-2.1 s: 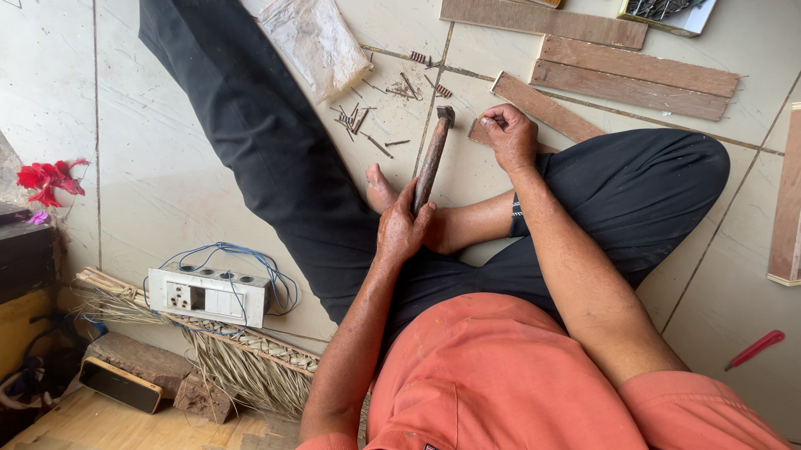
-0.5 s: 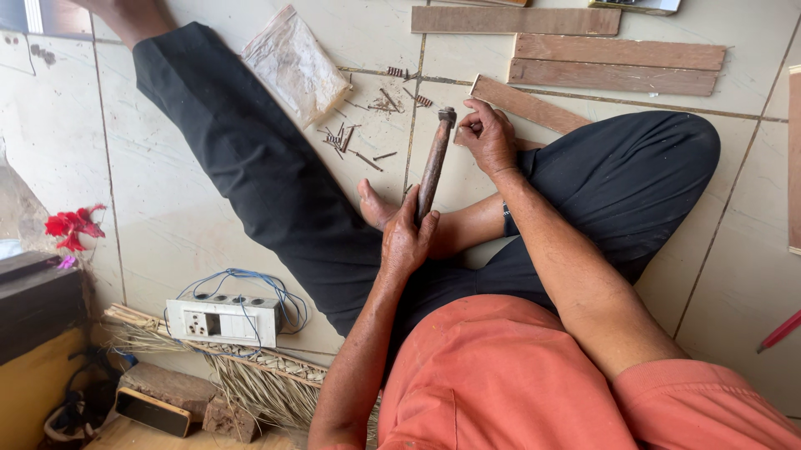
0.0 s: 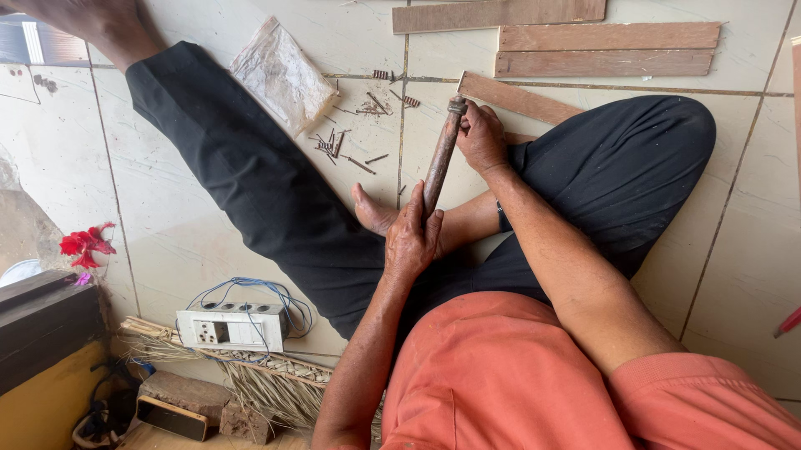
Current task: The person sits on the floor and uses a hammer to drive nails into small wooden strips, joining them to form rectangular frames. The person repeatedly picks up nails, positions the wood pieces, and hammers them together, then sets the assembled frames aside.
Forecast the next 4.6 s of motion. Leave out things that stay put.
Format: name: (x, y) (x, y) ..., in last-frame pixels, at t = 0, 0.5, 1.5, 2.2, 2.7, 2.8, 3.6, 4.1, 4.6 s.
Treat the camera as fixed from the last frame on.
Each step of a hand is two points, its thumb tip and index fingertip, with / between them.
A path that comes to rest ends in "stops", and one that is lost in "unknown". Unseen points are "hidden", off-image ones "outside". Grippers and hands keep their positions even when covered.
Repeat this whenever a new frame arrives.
hammer with wooden handle: (442, 156) (426, 161) (426, 154) (408, 181) (410, 181) (412, 181) (403, 178) stops
thin plywood strip: (516, 138) (521, 139) (521, 138) (511, 139) (491, 137) (487, 137) (458, 135) (454, 133) (517, 141)
small nail: hidden hidden hidden (338, 75) (338, 73) (345, 74) (472, 130) (462, 130) (459, 128)
left hand: (437, 212)/(417, 182) (429, 212)/(408, 184) (425, 212)/(406, 183) (417, 222)/(407, 206) (422, 222)/(411, 206) (423, 224)/(412, 208) (415, 219)/(410, 202) stops
right hand: (453, 121)/(454, 98) (459, 149)/(462, 119) (461, 147)/(465, 124) (363, 92)/(348, 81) (364, 76)/(360, 75) (361, 81)/(362, 79) (472, 135)/(470, 124) (462, 132)/(462, 124) (459, 129)/(460, 125)

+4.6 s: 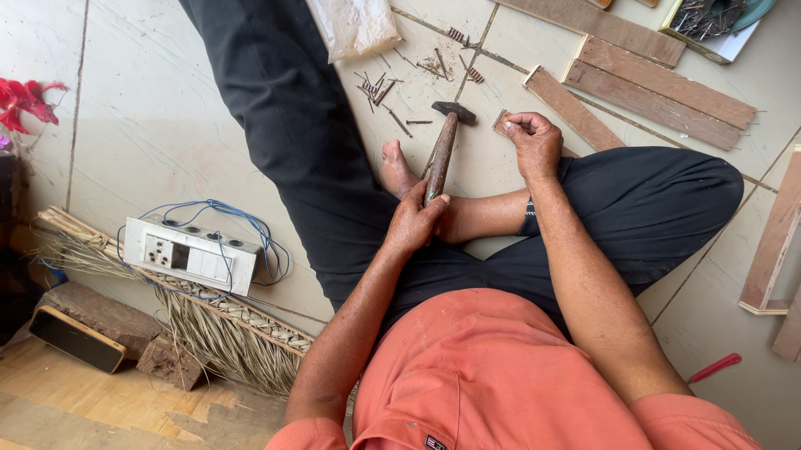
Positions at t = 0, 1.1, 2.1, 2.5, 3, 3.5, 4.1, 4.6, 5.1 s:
hammer with wooden handle: (442, 153) (442, 152) (460, 154) (463, 147) (451, 136) (450, 134) (452, 123) (459, 118) (460, 122)
left hand: (448, 196)/(438, 178) (447, 196)/(438, 178) (443, 208)/(438, 169) (428, 173)/(421, 147) (423, 158)/(410, 134) (421, 156)/(410, 132) (424, 151)/(412, 127) (428, 141)/(418, 117) (429, 141)/(418, 118)
right hand: (505, 122)/(508, 118) (504, 121)/(508, 118) (497, 129)/(501, 127) (497, 116)/(502, 124) (494, 126)/(498, 124) (493, 127)/(499, 125) (509, 143)/(520, 117) (512, 137)/(523, 111) (511, 138)/(524, 111)

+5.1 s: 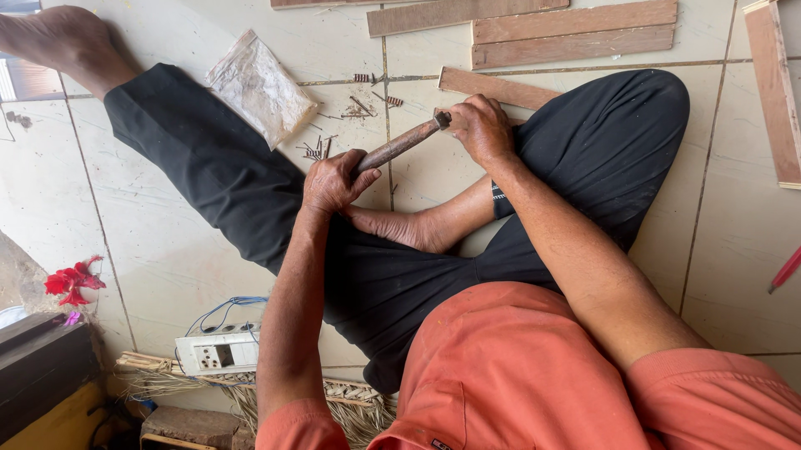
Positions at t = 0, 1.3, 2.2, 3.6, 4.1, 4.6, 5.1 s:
hammer with wooden handle: (399, 145) (396, 147) (397, 147) (358, 126) stops
thin plywood strip: (513, 122) (509, 123) (512, 120) (582, 126) stops
plywood strip with pale end: (507, 91) (507, 91) (507, 91) (534, 85) (522, 76) (517, 87) (530, 56)
left hand: (378, 173)/(363, 158) (379, 175)/(359, 173) (381, 178)/(360, 173) (358, 162)/(340, 173) stops
right hand: (457, 135)/(454, 108) (457, 134)/(455, 110) (456, 136)/(454, 110) (485, 105)/(464, 77) (503, 97)/(465, 61) (482, 95)/(456, 84) (498, 67)/(473, 65)

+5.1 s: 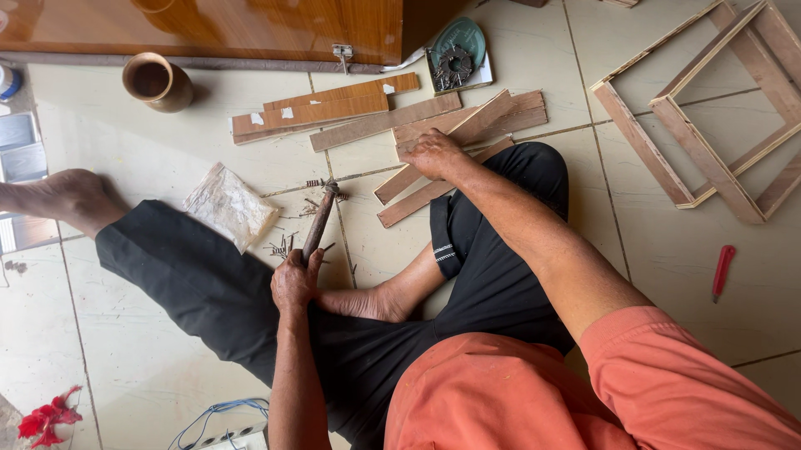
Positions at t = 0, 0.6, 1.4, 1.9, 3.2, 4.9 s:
thin plywood strip: (438, 188) (438, 188) (438, 164) (468, 121) (474, 127) (474, 127)
plywood strip with pale end: (446, 145) (449, 117) stops
left hand: (321, 251)/(305, 265) (322, 248)/(306, 262) (323, 249)/(308, 261) (324, 249)/(309, 261) (321, 252)/(306, 256) (67, 180)/(20, 176)
right hand: (420, 157)/(402, 159) (428, 176)/(419, 170) (417, 189)/(399, 186) (459, 129)/(435, 115) (505, 436)/outside (406, 230)/(396, 228)

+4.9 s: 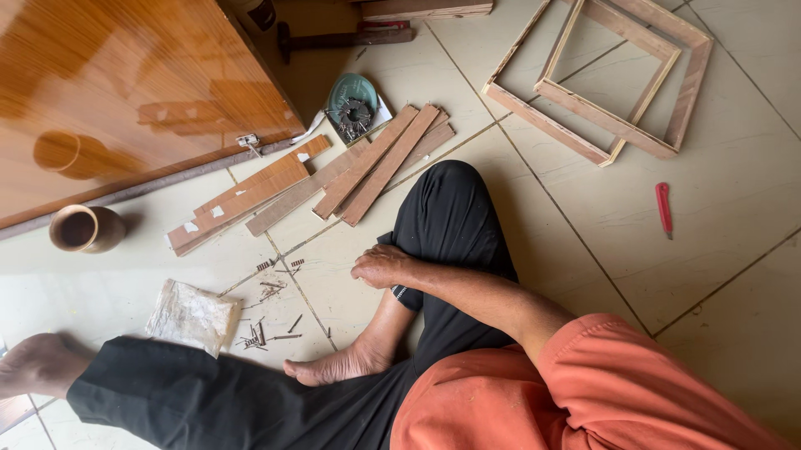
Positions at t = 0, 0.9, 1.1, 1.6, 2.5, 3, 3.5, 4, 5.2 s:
rectangular wooden frame: (626, 69) (626, 69) (626, 69) (626, 69) (626, 69) (614, 59) (602, 46) (591, 58) (590, 55)
left hand: (5, 360)/outside (315, 327)/(307, 323) stops
right hand: (366, 277)/(357, 278) (362, 283)/(353, 283) (361, 288)/(352, 286) (354, 292)/(346, 289) (382, 227)/(375, 214) (596, 124)/(603, 99) (561, 114)/(569, 99) (555, 127)/(562, 107) (549, 123)/(560, 110)

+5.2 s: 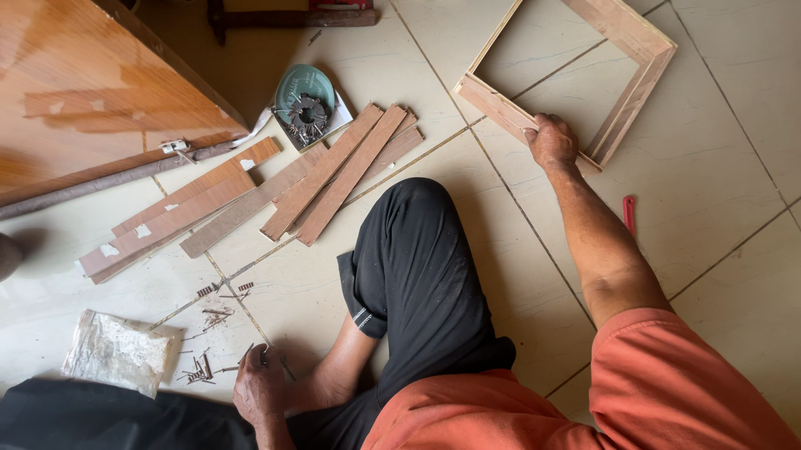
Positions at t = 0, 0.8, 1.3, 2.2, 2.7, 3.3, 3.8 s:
right hand: (524, 129)/(536, 116) (528, 138)/(543, 125) (528, 138)/(542, 125) (526, 135)/(543, 124) (483, 109)/(500, 85) (469, 92)/(484, 75) (468, 91)/(483, 75)

